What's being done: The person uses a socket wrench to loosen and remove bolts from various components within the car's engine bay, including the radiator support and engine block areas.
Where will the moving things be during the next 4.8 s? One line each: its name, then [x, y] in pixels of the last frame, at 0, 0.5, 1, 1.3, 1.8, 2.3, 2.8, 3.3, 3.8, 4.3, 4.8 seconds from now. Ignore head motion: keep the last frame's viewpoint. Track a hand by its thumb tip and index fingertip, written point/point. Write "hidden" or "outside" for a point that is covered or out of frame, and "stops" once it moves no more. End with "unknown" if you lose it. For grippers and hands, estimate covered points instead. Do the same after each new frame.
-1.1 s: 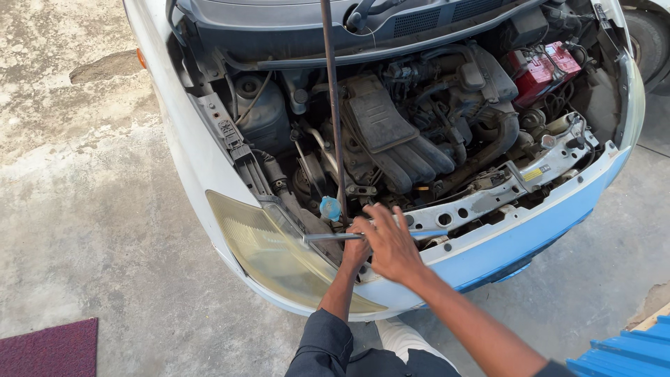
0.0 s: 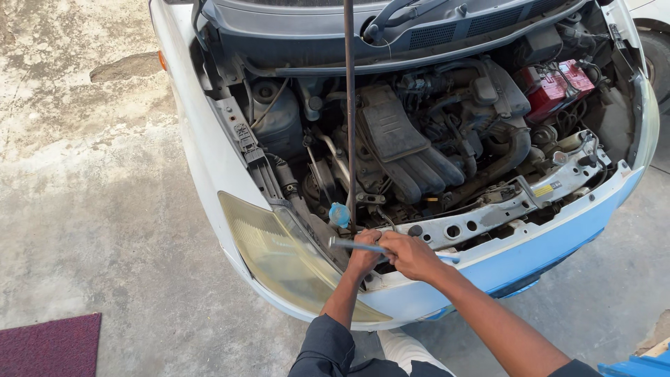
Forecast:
chrome T-handle socket wrench: [389, 251] [396, 254] [402, 249] [391, 254] [396, 260] [388, 248] [448, 210] [386, 165] [378, 163] [374, 163] [375, 155]
small metal socket: hidden hidden hidden hidden hidden hidden [372, 279] [365, 316] [369, 308] [374, 285] [376, 283]
left hand: [386, 246]/[379, 243] [388, 239]/[380, 248] [381, 249]/[380, 246] [386, 251]/[381, 247] [390, 243]/[379, 251] [384, 250]/[381, 250] [374, 284]/[369, 268] [371, 305]/[368, 300] [375, 295]/[373, 295] [381, 277]/[378, 276] [382, 272]/[380, 271]
right hand: [394, 258]/[392, 254] [406, 258]/[438, 238] [391, 255]/[398, 239] [392, 258]/[390, 258] [385, 259]/[428, 259] [389, 263]/[391, 254] [439, 224]/[445, 218] [392, 173]/[388, 175] [386, 171]/[381, 172] [377, 167]/[375, 171] [373, 163]/[374, 165]

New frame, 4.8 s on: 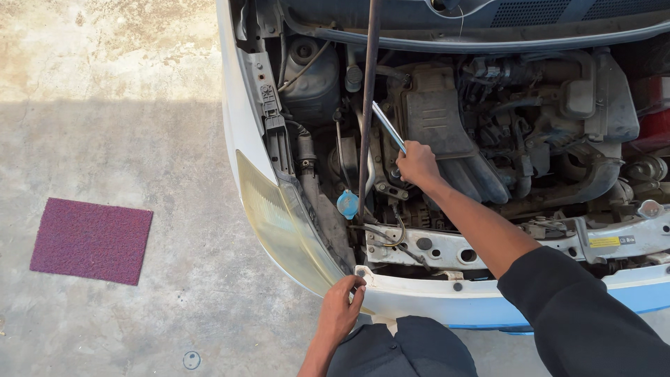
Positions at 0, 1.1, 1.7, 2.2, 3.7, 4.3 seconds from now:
chrome T-handle socket wrench: [404, 150] [399, 166] [405, 145] [395, 152] [391, 161] [386, 168]
left hand: [362, 288]/[362, 285] [393, 182]/[385, 165] [413, 141]/[408, 146] [392, 189]/[386, 192] [400, 172]/[392, 167] [400, 176]/[390, 170]
right hand: [399, 158]/[400, 161] [391, 169]/[396, 170] [394, 161]/[391, 157] [389, 152]/[395, 152] [381, 157]/[392, 168] [378, 163]/[387, 172]

